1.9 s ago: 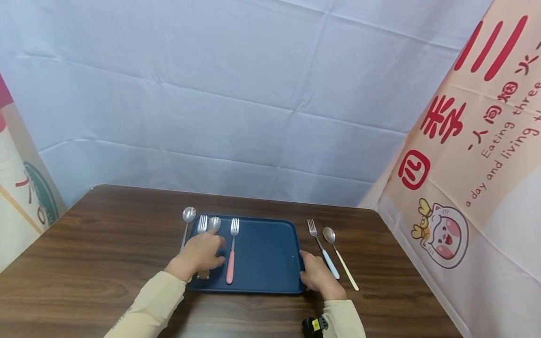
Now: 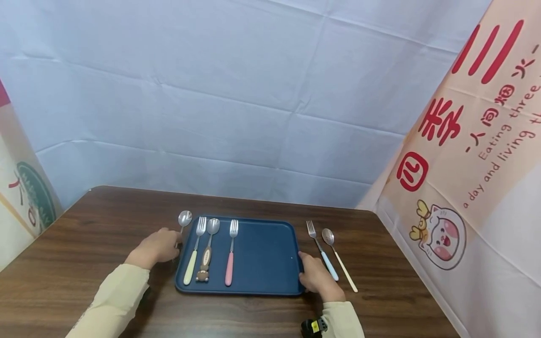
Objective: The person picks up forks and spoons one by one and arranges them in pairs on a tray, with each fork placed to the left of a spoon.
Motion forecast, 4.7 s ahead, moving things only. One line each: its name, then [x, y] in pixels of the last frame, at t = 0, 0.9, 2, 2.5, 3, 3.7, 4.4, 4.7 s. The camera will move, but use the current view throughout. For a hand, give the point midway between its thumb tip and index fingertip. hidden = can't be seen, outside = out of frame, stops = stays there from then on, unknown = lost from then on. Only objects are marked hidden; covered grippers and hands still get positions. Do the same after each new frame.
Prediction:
all-metal silver spoon: [179, 238] [172, 238] hidden hidden [169, 241] [168, 241] [166, 242] [163, 237]

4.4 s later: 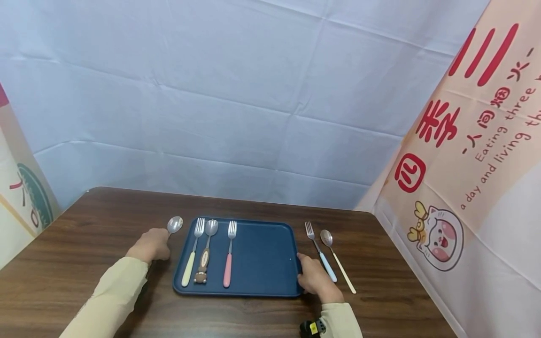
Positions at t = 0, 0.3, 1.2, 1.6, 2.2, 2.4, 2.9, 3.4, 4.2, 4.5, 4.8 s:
all-metal silver spoon: [164, 243] [161, 239] [166, 240] [176, 241] [192, 242] [195, 242] [208, 243] [225, 245] [241, 252] stops
left hand: [170, 250] [170, 247] [177, 247] [187, 248] [204, 249] [208, 248] [219, 247] [236, 250] [250, 252] stops

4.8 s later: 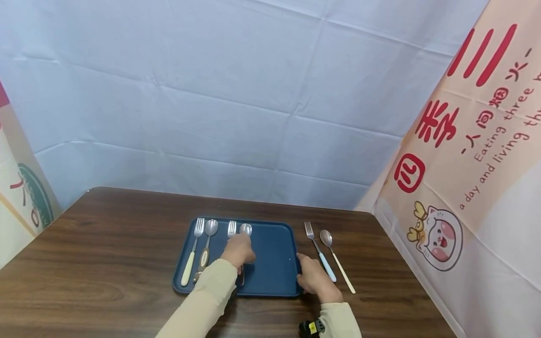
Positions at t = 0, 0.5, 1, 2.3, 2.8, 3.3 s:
left hand: [254, 251] [255, 254] [254, 254] [258, 257] [253, 255] [234, 252]

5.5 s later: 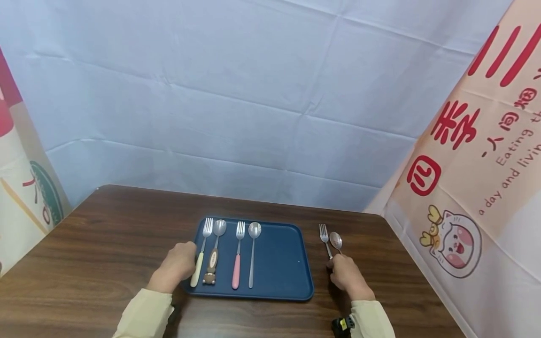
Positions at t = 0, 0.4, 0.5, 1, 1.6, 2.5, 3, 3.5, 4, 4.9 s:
fork with light blue handle: [330, 254] [330, 255] [330, 255] [327, 255] [326, 255] [312, 254] [304, 252] [292, 254] [285, 255] [276, 257]
right hand: [338, 271] [337, 273] [337, 274] [334, 270] [332, 269] [317, 268] [307, 268] [295, 270] [288, 272] [279, 274]

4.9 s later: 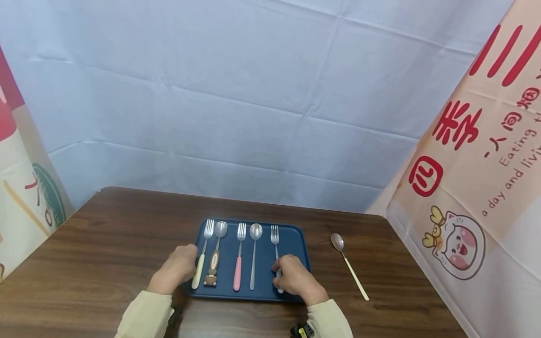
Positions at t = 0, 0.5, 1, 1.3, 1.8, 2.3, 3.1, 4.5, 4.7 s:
right hand: [280, 276] [279, 273] [277, 272] [278, 273] [279, 274] [286, 273] [311, 270] [345, 274] [347, 276]

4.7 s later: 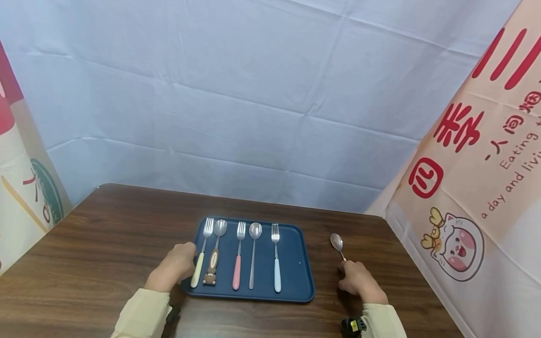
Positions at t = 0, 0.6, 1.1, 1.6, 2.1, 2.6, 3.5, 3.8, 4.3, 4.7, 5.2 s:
spoon with cream handle: [347, 266] [347, 266] [348, 266] [347, 267] [348, 268] [348, 268] [347, 264] [346, 265] [336, 262] [325, 262] [316, 260]
right hand: [347, 276] [359, 280] [360, 280] [358, 281] [358, 281] [358, 280] [359, 276] [358, 277] [346, 275] [337, 274] [326, 273]

